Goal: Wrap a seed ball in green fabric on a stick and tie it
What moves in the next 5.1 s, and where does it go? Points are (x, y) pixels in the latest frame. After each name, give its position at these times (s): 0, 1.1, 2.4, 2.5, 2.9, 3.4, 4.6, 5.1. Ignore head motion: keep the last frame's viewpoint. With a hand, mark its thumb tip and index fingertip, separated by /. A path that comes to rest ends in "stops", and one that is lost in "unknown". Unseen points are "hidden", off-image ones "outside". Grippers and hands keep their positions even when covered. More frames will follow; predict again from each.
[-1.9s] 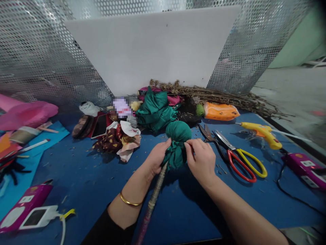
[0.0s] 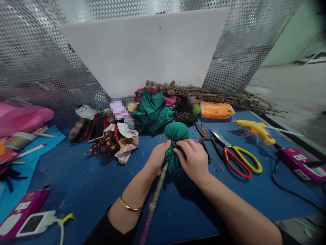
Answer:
left hand: (175, 140)/(176, 147) (180, 148)/(181, 152) (178, 147)/(175, 150) (178, 147)/(175, 150) (180, 147)/(176, 151) (175, 142)/(179, 146) unknown
right hand: (176, 149)/(177, 145) (183, 139)/(186, 127) (175, 152)/(177, 158) (174, 154)/(177, 160) (174, 158)/(173, 161) (172, 156)/(175, 163) (189, 139)/(193, 127) (175, 151)/(176, 146)

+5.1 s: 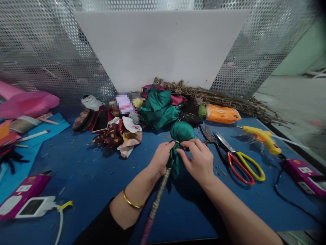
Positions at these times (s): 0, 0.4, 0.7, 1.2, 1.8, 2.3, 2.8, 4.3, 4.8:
stick with green fabric-wrapped seed ball: (178, 142) (179, 141) (179, 142) (179, 141) (180, 141) (178, 141) (177, 140) (172, 135) (176, 140)
left hand: (180, 141)/(179, 145) (178, 136)/(179, 145) (177, 135)/(177, 147) (178, 138)/(178, 150) (178, 136)/(175, 149) (174, 136)/(172, 149) (175, 137)/(172, 149) (170, 135)/(166, 149) (173, 137)/(166, 150)
right hand: (179, 149)/(181, 145) (188, 144)/(185, 148) (189, 144)/(186, 149) (184, 147)/(180, 145) (188, 145)/(188, 147) (187, 145)/(184, 146) (178, 151)/(174, 147) (176, 143)/(175, 144) (179, 146)/(183, 154)

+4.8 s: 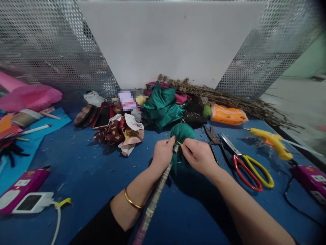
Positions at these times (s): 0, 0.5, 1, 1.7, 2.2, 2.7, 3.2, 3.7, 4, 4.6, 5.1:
left hand: (176, 136)/(169, 149) (176, 137)/(169, 150) (179, 143)/(178, 143) (175, 141)/(174, 142) (174, 140)/(174, 143) (173, 138)/(173, 142) (174, 137)/(173, 141) (174, 137)/(173, 142) (173, 143)/(176, 143) (173, 143)/(173, 138) (177, 144)/(175, 138)
right hand: (183, 146)/(187, 154) (183, 144)/(187, 152) (184, 145)/(187, 150) (181, 146)/(184, 148) (181, 146)/(183, 152) (182, 143)/(186, 152) (183, 146)/(185, 150) (179, 144)/(178, 144) (182, 146)/(179, 148) (185, 140)/(186, 143) (185, 141)/(185, 143)

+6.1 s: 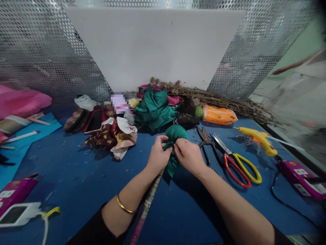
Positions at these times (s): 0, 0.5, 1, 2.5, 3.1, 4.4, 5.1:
left hand: (171, 148)/(168, 140) (172, 149)/(168, 142) (172, 147)/(170, 141) (166, 140)/(167, 142) (170, 141)/(170, 143) (167, 140)/(168, 142) (167, 141)/(168, 143)
right hand: (175, 145)/(177, 150) (175, 146)/(176, 153) (178, 143)/(178, 147) (181, 144)/(179, 144) (179, 145)/(177, 142) (172, 147)/(174, 139) (169, 150)/(172, 148)

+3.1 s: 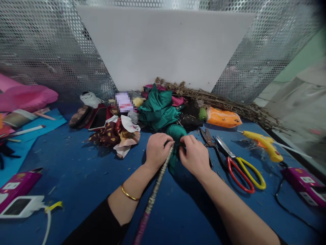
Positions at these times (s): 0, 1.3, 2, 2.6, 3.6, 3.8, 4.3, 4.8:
right hand: (182, 146)/(181, 143) (175, 147)/(178, 140) (172, 150)/(175, 148) (179, 147)/(177, 147) (174, 148)/(173, 140) (175, 146)/(176, 143) (175, 148)/(177, 151) (176, 148)/(180, 155)

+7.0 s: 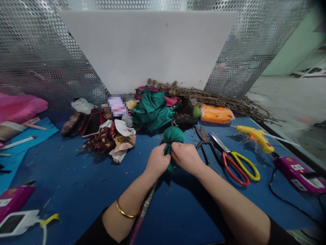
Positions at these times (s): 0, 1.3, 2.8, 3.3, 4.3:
left hand: (167, 156)/(171, 155) (167, 142)/(167, 150) (171, 148)/(173, 146) (172, 144)/(170, 149) (170, 143)/(167, 150)
right hand: (172, 149)/(175, 152) (178, 143)/(179, 146) (176, 145)/(171, 142) (173, 149)/(168, 145) (169, 150)/(170, 154)

